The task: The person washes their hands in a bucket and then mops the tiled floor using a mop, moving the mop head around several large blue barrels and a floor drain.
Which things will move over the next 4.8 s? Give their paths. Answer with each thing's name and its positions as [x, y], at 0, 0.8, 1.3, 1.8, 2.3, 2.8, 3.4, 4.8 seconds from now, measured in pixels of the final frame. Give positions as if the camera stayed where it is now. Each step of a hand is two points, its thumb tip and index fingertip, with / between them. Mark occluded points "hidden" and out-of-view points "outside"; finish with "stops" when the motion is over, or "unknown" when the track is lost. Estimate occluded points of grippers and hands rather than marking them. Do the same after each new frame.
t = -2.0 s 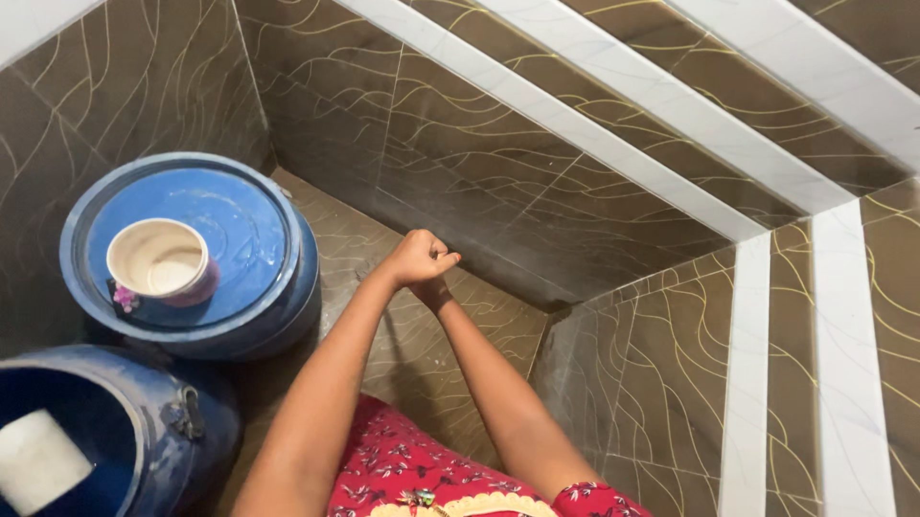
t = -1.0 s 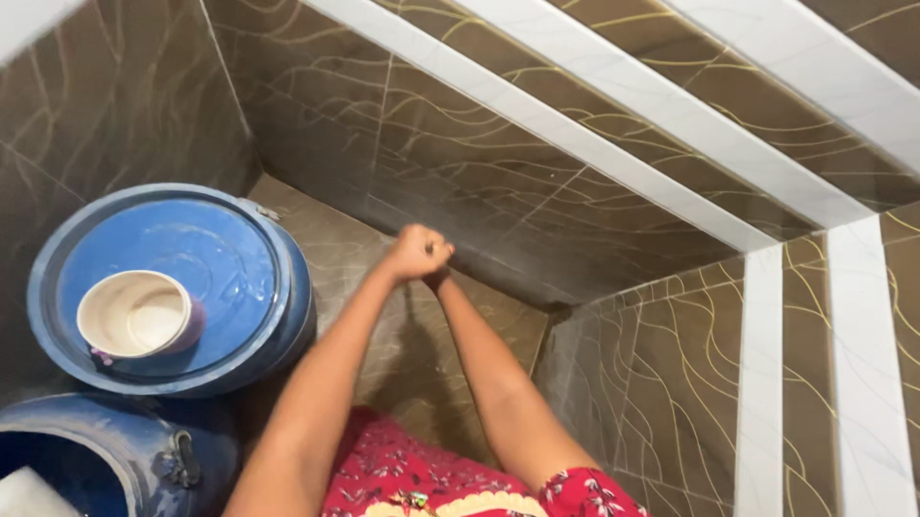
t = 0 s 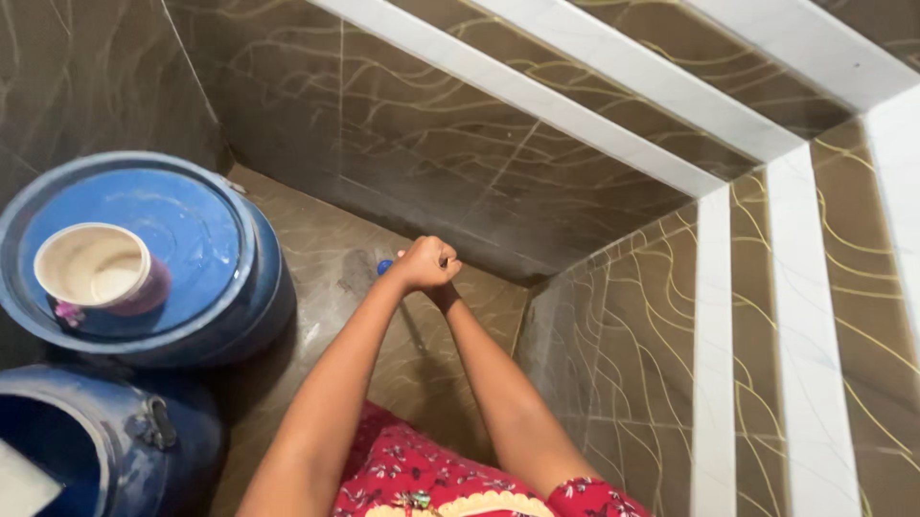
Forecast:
string mop with blue collar: [387, 267] [412, 248] [452, 247] [384, 268] [438, 338] [433, 321] [449, 246] [472, 350]
left hand: [455, 265]/[440, 267] [498, 237]/[479, 242] [467, 254]/[449, 255] [486, 271]/[474, 273] [498, 304]/[475, 299] [520, 259]/[503, 259] [497, 266]/[488, 267] [541, 277]/[520, 281]
right hand: [396, 253]/[394, 242] [426, 221]/[434, 220] [435, 218]/[417, 215] [427, 255]/[430, 239] [437, 298]/[442, 276] [455, 251]/[461, 228] [476, 235]/[462, 228] [484, 284]/[489, 260]

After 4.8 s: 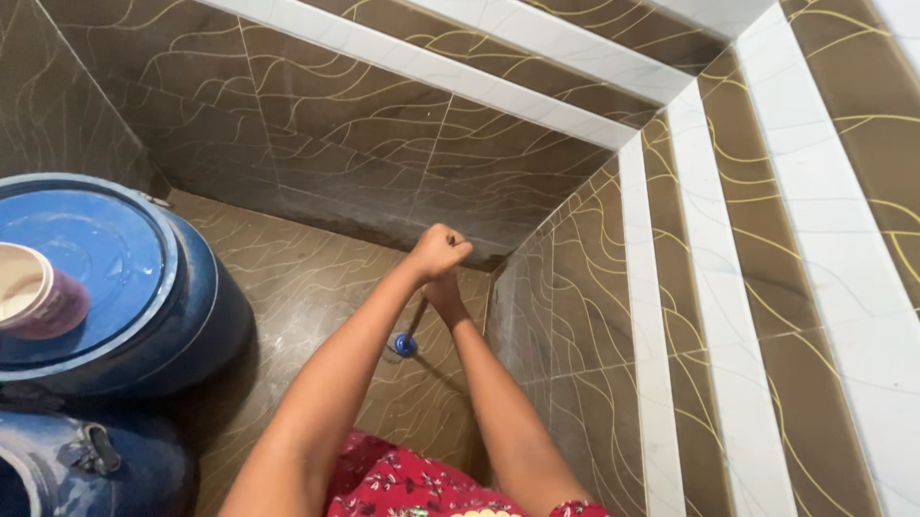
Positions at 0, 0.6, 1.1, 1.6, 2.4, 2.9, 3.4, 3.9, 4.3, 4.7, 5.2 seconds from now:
string mop with blue collar: [411, 330] [414, 250] [395, 263] [383, 283] [431, 321] [450, 276] [446, 275] [429, 284] [423, 287] [417, 299] [275, 322]
left hand: [467, 246]/[448, 254] [467, 269]/[459, 273] [482, 248]/[460, 258] [489, 253]/[462, 264] [519, 242]/[499, 254] [488, 298]/[483, 300] [505, 285]/[494, 289] [500, 294]/[482, 297] [478, 303]/[459, 310] [433, 291]/[421, 304] [353, 279]/[348, 296]
right hand: [414, 263]/[414, 238] [429, 223]/[421, 216] [410, 236]/[414, 214] [424, 248]/[422, 231] [461, 233]/[468, 219] [459, 272]/[446, 268] [454, 263]/[454, 259] [441, 283]/[446, 265] [422, 299]/[425, 287] [376, 294]/[381, 295] [291, 293]/[284, 294]

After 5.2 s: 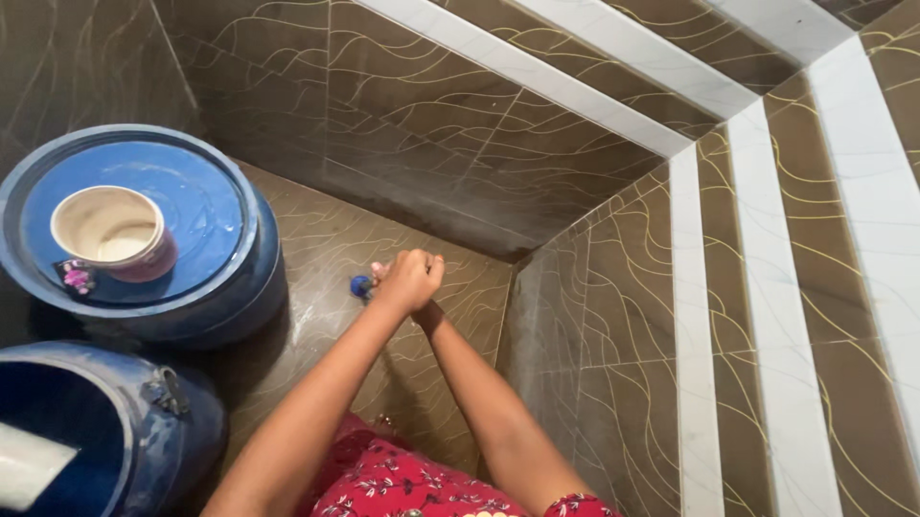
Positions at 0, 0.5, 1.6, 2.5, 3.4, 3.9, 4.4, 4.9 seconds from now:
string mop with blue collar: [364, 287] [323, 290] [394, 375] [378, 372] [303, 319] [306, 364] [368, 393] [406, 368]
left hand: [440, 259]/[430, 273] [405, 250]/[396, 265] [442, 289]/[421, 302] [427, 289]/[405, 307] [384, 298]/[367, 316] [398, 310]/[369, 327] [425, 316]/[401, 333] [478, 280]/[448, 297]
right hand: [380, 264]/[372, 264] [344, 256]/[345, 255] [370, 325]/[367, 304] [356, 307]/[362, 280] [316, 297]/[308, 301] [312, 331]/[311, 321] [357, 337]/[356, 316] [407, 290]/[414, 270]

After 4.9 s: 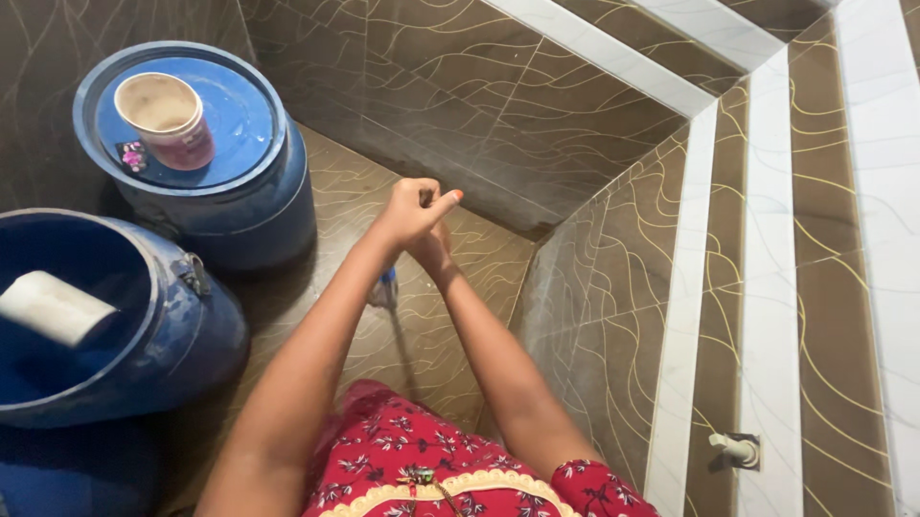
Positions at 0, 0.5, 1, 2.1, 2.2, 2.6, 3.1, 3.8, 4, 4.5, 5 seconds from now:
string mop with blue collar: [387, 281] [397, 240] [395, 258] [427, 294] [428, 295] [433, 258] [421, 265] [421, 281] [420, 286] [417, 305] [408, 297]
left hand: [454, 197]/[427, 214] [446, 235]/[436, 250] [459, 231]/[444, 247] [489, 213]/[465, 231] [499, 216]/[471, 232] [486, 257]/[472, 266] [486, 259]/[470, 273] [483, 273]/[460, 285] [482, 281]/[460, 291] [480, 309]/[456, 318] [473, 311]/[450, 319]
right hand: [394, 214]/[402, 198] [406, 211]/[395, 224] [410, 230]/[408, 232] [432, 237]/[435, 231] [448, 214]/[444, 219] [441, 244]/[436, 247] [440, 243]/[437, 245] [430, 253]/[431, 252] [434, 261]/[432, 255] [421, 291]/[430, 271] [439, 274]/[444, 256]

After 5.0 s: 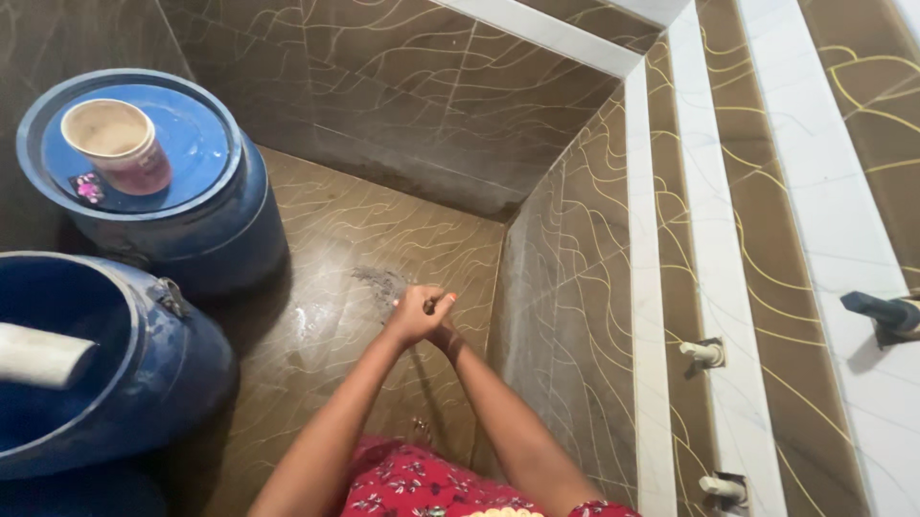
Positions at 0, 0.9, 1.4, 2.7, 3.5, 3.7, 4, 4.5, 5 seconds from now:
string mop with blue collar: [387, 292] [439, 274] [436, 272] [469, 236] [461, 228] [467, 209] [481, 172] [487, 207] [470, 214]
left hand: [453, 296]/[432, 307] [486, 303]/[469, 303] [478, 299]/[466, 301] [512, 254]/[486, 262] [456, 276]/[447, 278] [466, 222]/[461, 229] [495, 205]/[490, 206] [490, 264]/[481, 266] [500, 243]/[491, 242]
right hand: [415, 265]/[418, 247] [434, 284]/[432, 271] [431, 280]/[424, 271] [458, 249]/[460, 241] [434, 257]/[432, 260] [443, 209]/[436, 215] [465, 192]/[465, 193] [463, 232]/[461, 233] [465, 218]/[463, 218]

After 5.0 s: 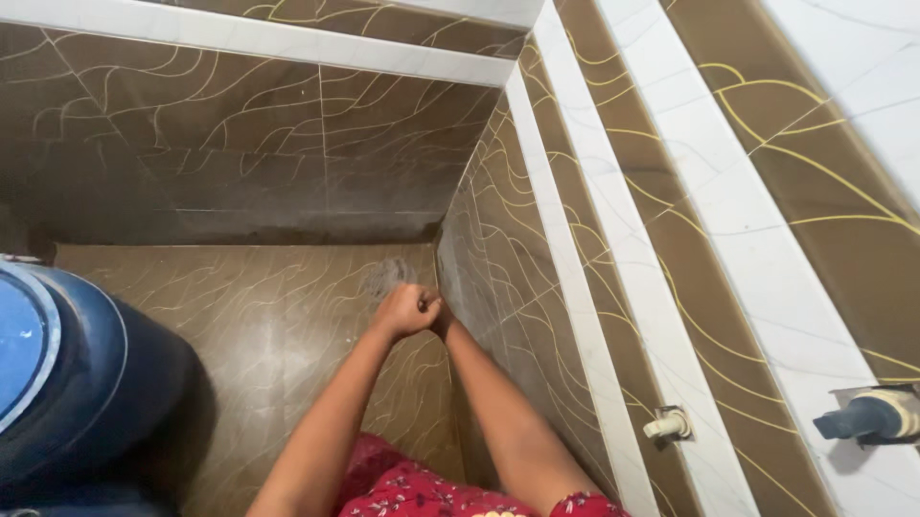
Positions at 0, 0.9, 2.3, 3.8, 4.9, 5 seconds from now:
string mop with blue collar: [394, 279] [427, 300] [419, 268] [453, 371] [433, 312] [435, 316]
left hand: [436, 299]/[427, 298] [486, 237]/[451, 253] [469, 293]/[460, 287] [496, 347]/[493, 339] [491, 295]/[482, 299] [498, 302]/[484, 310]
right hand: [388, 289]/[386, 289] [429, 252]/[442, 233] [435, 276]/[435, 278] [452, 340]/[453, 333] [443, 294]/[436, 284] [446, 299]/[438, 288]

